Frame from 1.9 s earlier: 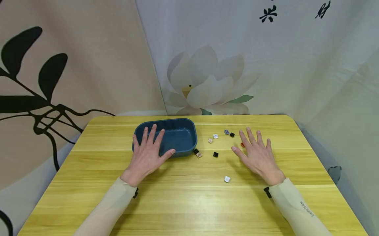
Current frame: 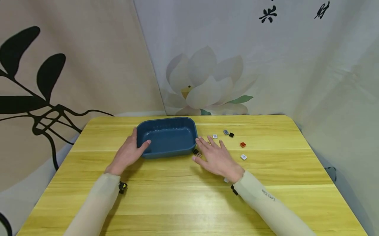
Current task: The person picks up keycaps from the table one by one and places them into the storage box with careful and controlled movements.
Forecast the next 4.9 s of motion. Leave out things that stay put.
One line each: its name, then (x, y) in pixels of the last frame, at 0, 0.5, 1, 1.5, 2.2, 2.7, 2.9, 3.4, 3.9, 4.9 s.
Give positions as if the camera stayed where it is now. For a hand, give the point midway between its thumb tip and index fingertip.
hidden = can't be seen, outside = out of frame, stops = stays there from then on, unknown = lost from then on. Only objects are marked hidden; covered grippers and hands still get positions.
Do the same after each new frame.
white keycap: (226, 180) (226, 180) (226, 180) (226, 180) hidden hidden hidden (201, 149) (189, 135) (185, 138)

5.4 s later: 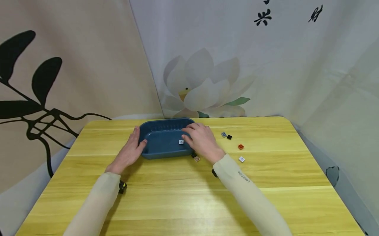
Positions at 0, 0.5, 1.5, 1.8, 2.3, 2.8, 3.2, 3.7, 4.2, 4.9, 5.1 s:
black keycap: (194, 155) (194, 155) (194, 155) hidden hidden hidden (191, 161) (189, 155) (185, 142) (182, 138) (182, 139)
right hand: (179, 134) (195, 137) (190, 160) (188, 160) (187, 163) (187, 163) (186, 161) (184, 156) (180, 143) (176, 138) (177, 138)

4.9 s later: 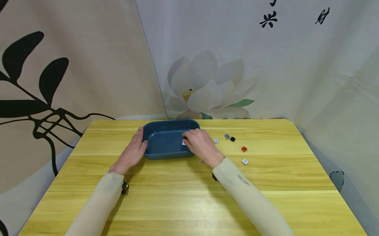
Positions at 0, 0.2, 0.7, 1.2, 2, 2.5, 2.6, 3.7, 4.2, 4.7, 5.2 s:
black keycap: (185, 139) (185, 140) (185, 144) (184, 148) stops
pale pink keycap: (202, 162) (202, 162) (202, 162) (202, 162) (202, 162) (202, 162) (202, 162) hidden (203, 162) (197, 150) (190, 142)
right hand: (179, 139) (180, 139) (181, 140) (186, 137) (193, 152) (195, 165) (195, 166) (199, 166) (198, 163) (191, 151) (185, 143)

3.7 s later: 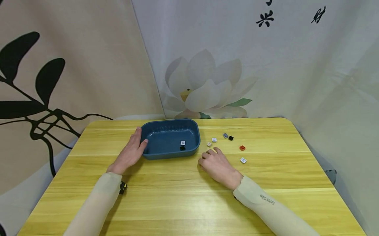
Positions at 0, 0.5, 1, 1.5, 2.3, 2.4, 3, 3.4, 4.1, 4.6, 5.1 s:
pale pink keycap: hidden (201, 162) (195, 150) (188, 141) hidden hidden hidden (189, 145) stops
right hand: (198, 165) (196, 162) (189, 150) (183, 143) (179, 141) (180, 142) (182, 138) (191, 135) (206, 138) (217, 143) (228, 154)

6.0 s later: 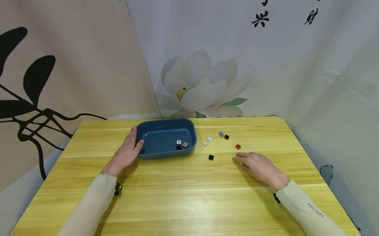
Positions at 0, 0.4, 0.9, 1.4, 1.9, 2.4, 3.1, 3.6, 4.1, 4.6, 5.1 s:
white keycap: hidden (240, 162) (242, 157) (231, 152) (220, 145) (208, 138) (186, 133) hidden hidden hidden (186, 141)
right hand: (233, 162) (236, 162) (236, 157) (232, 151) (219, 145) (202, 138) (181, 133) (178, 136) (178, 139) (179, 140) (180, 132)

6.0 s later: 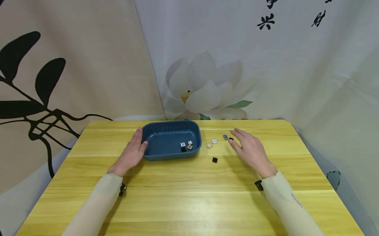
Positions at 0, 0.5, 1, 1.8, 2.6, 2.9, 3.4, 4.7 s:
red keycap: (242, 149) (242, 149) (242, 149) (242, 152) (246, 155) (240, 151) (227, 143) (188, 140)
right hand: (226, 136) (235, 143) (234, 149) (238, 154) (241, 158) (235, 151) (221, 144) (181, 140)

